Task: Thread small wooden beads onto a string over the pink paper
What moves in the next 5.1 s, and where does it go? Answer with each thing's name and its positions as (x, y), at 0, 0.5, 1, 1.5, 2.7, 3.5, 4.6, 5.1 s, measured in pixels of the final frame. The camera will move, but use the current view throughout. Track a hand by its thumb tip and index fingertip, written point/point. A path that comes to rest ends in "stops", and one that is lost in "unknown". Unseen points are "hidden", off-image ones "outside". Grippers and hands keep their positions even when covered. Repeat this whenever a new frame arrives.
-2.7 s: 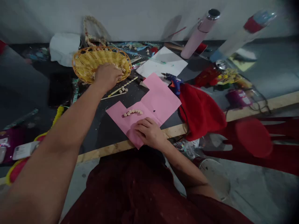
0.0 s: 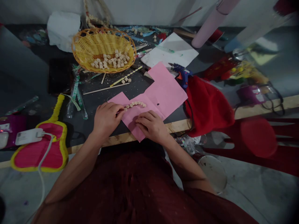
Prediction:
right hand: (137, 123)/(134, 123) (137, 123)/(134, 123) (139, 123)/(135, 123) (138, 123)/(135, 123) (138, 123)/(135, 123) (140, 108)/(136, 106) (136, 99)/(136, 98) (133, 104)/(133, 103)

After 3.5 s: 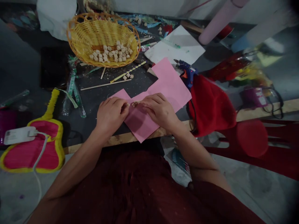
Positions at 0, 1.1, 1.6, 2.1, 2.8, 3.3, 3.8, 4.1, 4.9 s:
curved strand of wooden beads: (135, 104) (139, 97) (135, 102) (138, 102) (140, 102) (135, 103) (134, 104) (133, 103) (132, 102)
right hand: (143, 107)/(139, 105) (139, 97)/(139, 96) (135, 102)/(135, 102) (139, 103)/(138, 96) (149, 104)/(144, 102) (137, 105)/(132, 100) stops

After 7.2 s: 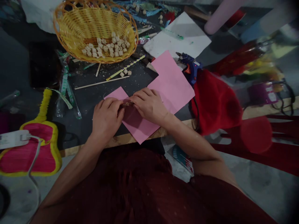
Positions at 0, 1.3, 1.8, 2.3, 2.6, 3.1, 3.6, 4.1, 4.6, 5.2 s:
curved strand of wooden beads: (129, 103) (134, 102) (128, 104) (126, 105) (126, 106) (129, 104) (128, 104) (129, 103) (134, 102) (135, 101)
left hand: (121, 108)/(123, 104) (125, 130)/(126, 121) (124, 131)/(126, 122) (126, 130)/(126, 123) (126, 130)/(125, 123) (125, 130)/(125, 123) (125, 130)/(126, 122) (124, 130)/(125, 123) (117, 119)/(123, 113) (123, 107)/(123, 105)
right hand: (133, 103)/(129, 100) (150, 118)/(145, 115) (130, 108)/(128, 103) (123, 107)/(123, 105) (123, 108)/(123, 106) (126, 106)/(126, 102) (125, 105)/(126, 102) (131, 106)/(127, 101) (137, 124)/(129, 122) (135, 124)/(130, 123)

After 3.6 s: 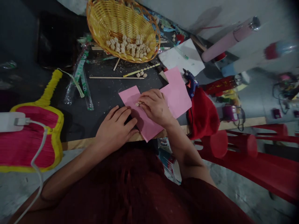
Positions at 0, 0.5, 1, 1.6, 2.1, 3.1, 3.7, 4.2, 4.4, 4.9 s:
curved strand of wooden beads: (140, 103) (143, 102) (148, 102) stops
left hand: (135, 128)/(136, 120) (134, 127)/(135, 121) (131, 115)/(136, 111) (137, 105)/(135, 104) stops
right hand: (139, 104)/(137, 101) (146, 106)/(142, 100) (146, 124)/(138, 120) stops

